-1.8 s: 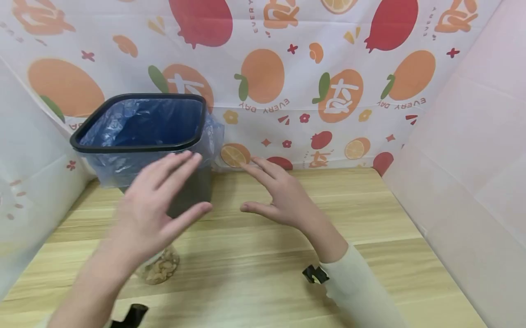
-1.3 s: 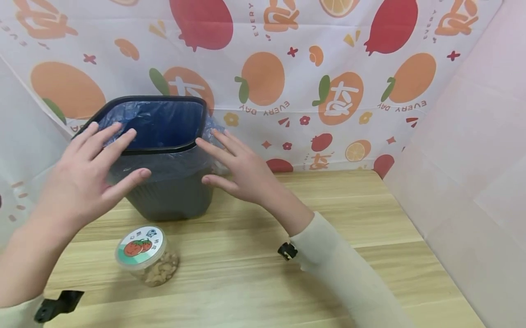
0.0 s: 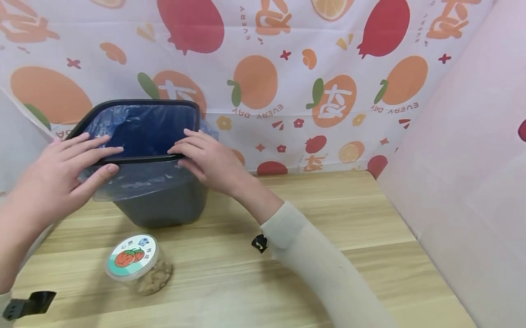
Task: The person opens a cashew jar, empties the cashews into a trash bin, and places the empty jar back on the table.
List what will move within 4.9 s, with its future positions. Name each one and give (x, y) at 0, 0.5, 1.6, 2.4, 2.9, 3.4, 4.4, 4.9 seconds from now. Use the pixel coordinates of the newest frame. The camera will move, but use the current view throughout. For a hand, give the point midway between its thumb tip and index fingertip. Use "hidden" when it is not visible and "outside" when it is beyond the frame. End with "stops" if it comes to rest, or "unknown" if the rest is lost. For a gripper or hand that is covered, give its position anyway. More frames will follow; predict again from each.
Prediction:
dark trash bin with blue liner: (144, 164) (155, 166) (210, 173) (219, 169) (221, 168) (230, 166) (242, 165) (246, 164)
left hand: (104, 159) (110, 158) (167, 161) (181, 161) (182, 162) (195, 164) (208, 161) (214, 160)
right hand: (158, 158) (171, 155) (233, 156) (247, 160) (249, 162) (259, 160) (270, 159) (275, 157)

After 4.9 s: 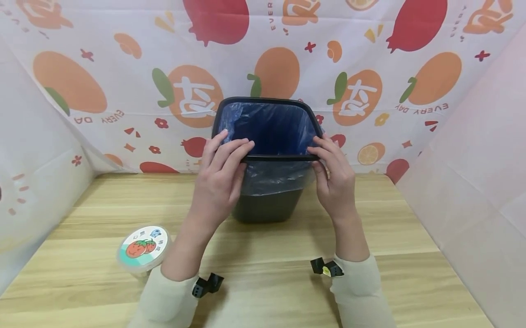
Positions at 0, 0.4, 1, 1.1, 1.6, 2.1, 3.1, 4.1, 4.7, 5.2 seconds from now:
dark trash bin with blue liner: (267, 159) (272, 159) (280, 159) stops
clear plastic cashew jar: (145, 272) (145, 272) (145, 272) (145, 272) (145, 272) (145, 272) (145, 272) (180, 266) (181, 268) (204, 257)
round jar lid with fruit label: (142, 248) (142, 248) (142, 248) (142, 248) (142, 248) (142, 248) (142, 248) (151, 251) (151, 254) (172, 244)
left hand: (235, 153) (242, 152) (251, 151) (252, 152) (251, 151) (248, 155) (172, 230) (157, 258) (154, 260) (178, 249)
right hand: (298, 154) (304, 152) (314, 153) (315, 153) (315, 153) (311, 157) (202, 221) (158, 255) (152, 256) (173, 243)

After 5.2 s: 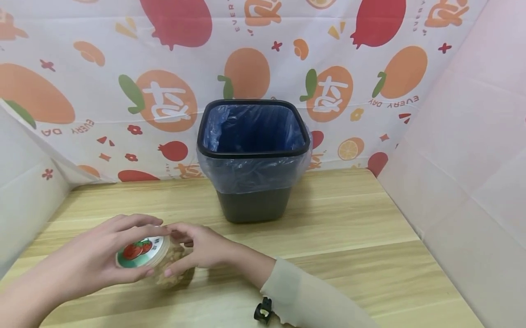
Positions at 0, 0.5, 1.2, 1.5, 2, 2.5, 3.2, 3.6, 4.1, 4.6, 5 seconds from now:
clear plastic cashew jar: (165, 261) (200, 244) (238, 226) (243, 225) (244, 225) (244, 225) (242, 219) (241, 220) (250, 220) stops
round jar lid with fruit label: (141, 251) (177, 234) (213, 217) (212, 213) (216, 215) (216, 214) (214, 210) (212, 210) (218, 214) (214, 215) (213, 213)
left hand: (148, 255) (179, 239) (212, 220) (215, 215) (223, 216) (225, 211) (221, 202) (224, 204) (224, 214) (223, 213) (221, 210)
right hand: (146, 250) (183, 235) (218, 218) (227, 210) (227, 220) stops

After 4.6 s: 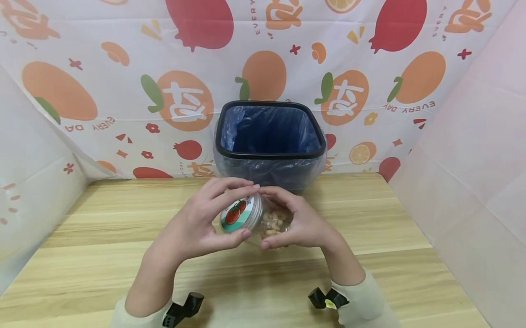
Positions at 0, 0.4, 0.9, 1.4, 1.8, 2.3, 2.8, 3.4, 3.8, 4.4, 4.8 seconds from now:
left hand: (241, 212) (239, 209) (239, 206) (238, 216) (235, 218) (235, 217) (236, 214) (236, 212) (237, 220) stops

